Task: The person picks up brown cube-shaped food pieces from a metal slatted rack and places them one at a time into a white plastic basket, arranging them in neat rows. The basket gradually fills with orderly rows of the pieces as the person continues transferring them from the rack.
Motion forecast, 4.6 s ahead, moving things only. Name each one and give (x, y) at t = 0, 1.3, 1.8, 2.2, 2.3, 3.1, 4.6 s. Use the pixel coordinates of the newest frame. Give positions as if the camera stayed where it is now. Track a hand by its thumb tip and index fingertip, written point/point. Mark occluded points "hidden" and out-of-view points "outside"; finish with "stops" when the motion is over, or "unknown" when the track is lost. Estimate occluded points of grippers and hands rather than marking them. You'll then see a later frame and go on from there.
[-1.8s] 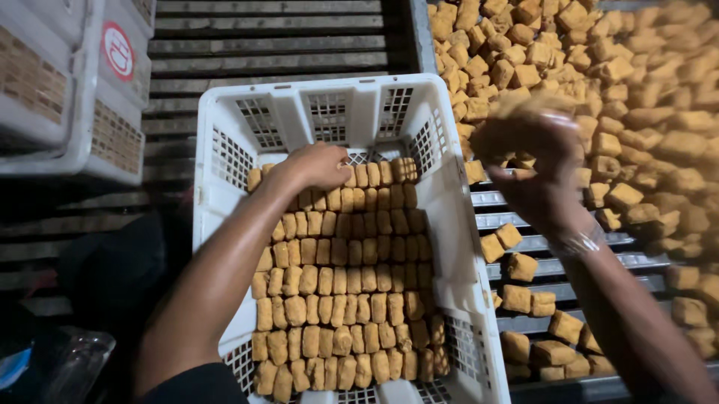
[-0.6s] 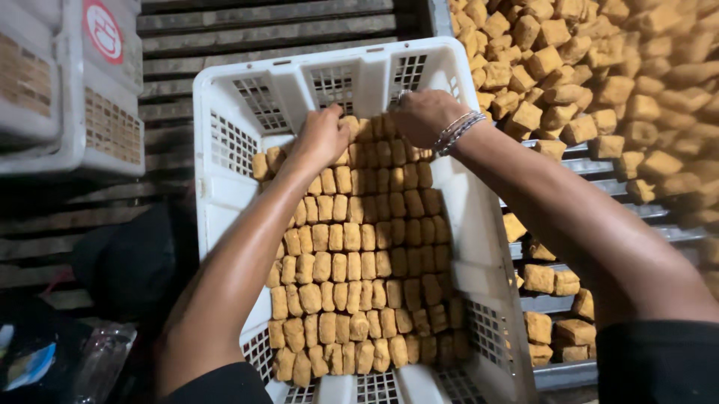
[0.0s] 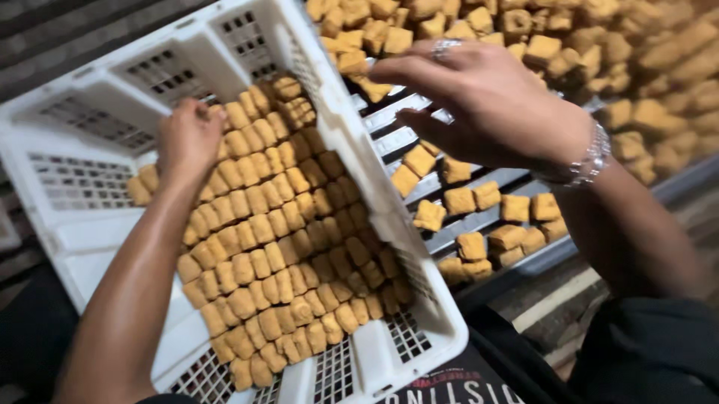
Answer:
bunch of fried tofu cubes: hidden (520, 195) (477, 192) (462, 167) (457, 162) (429, 143) (154, 134)
left hand: (227, 105)/(210, 104) (228, 128)/(219, 106) (230, 124)/(215, 100) (229, 125)/(216, 106) (230, 126)/(218, 106) (236, 122)/(212, 101) (238, 197)/(205, 193)
right hand: (410, 114)/(385, 79) (522, 208)/(526, 191) (479, 208)/(476, 194) (466, 193)/(467, 172) (463, 180)/(462, 160) (415, 163)/(440, 113) (142, 149)/(116, 146)

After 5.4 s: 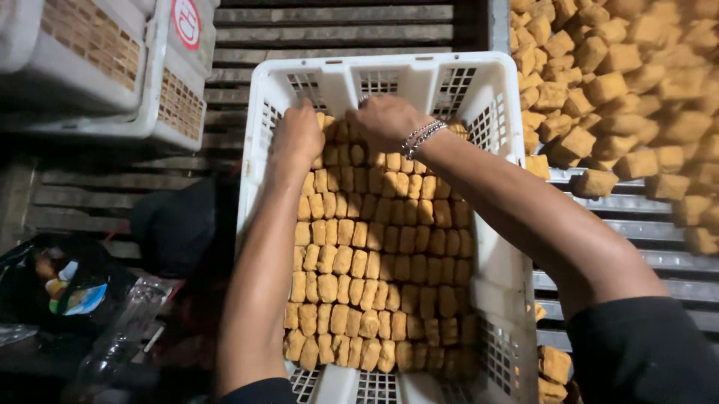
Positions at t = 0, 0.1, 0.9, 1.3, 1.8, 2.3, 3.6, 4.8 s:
left hand: (314, 124)/(310, 107) (311, 114)/(310, 107) (362, 113)/(348, 110) (387, 148)/(372, 127) (380, 203)/(366, 179) (379, 216)/(369, 188) (362, 221)/(355, 192) (383, 232)/(374, 202)
right hand: (363, 132)/(366, 128) (361, 124)/(369, 126) outside outside (611, 216)/(651, 176) (541, 310)/(540, 281) (717, 316)/outside (690, 283)/(710, 263)

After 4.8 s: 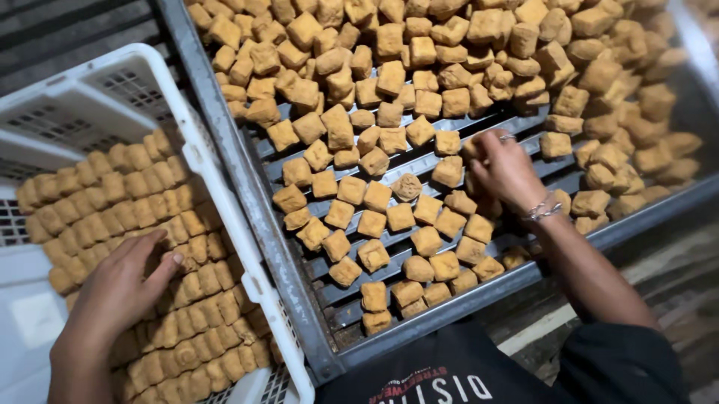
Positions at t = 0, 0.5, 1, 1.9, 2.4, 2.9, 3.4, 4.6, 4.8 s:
bunch of fried tofu cubes: (476, 147) (498, 149) (483, 172) (428, 119) (441, 115) (453, 139) (349, 159) (240, 368) (249, 365)
left hand: (174, 256)/(158, 230) (181, 255)/(161, 230) (183, 255)/(167, 231) (180, 254)/(162, 230) (181, 254)/(163, 232) (189, 248)/(172, 225) (189, 240)/(174, 206) (224, 386)/(218, 345) (226, 386)/(207, 348)
right hand: (468, 164)/(472, 141) (496, 163)/(501, 140) (482, 196)/(484, 161) (434, 145)/(420, 111) (430, 147)/(443, 93) (447, 167)/(465, 106) (357, 219)/(362, 97) (302, 345)/(271, 338) (462, 186)/(448, 170)

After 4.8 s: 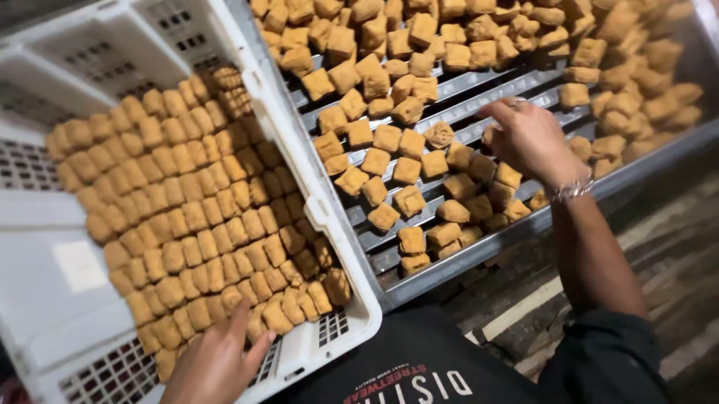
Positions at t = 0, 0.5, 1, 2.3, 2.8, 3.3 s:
bunch of fried tofu cubes: hidden (479, 171) (472, 140) (389, 136) (382, 90) (155, 335)
left hand: (265, 337)/(240, 304) (257, 343)/(235, 302) (266, 338)/(241, 296) (271, 332)/(243, 288) (253, 297)/(225, 272) (111, 330)/(96, 319)
right hand: (491, 133)/(478, 118) (483, 187)/(489, 163) (456, 160)/(478, 126) (392, 155)/(392, 113) (373, 126)/(409, 37) (223, 345)/(196, 340)

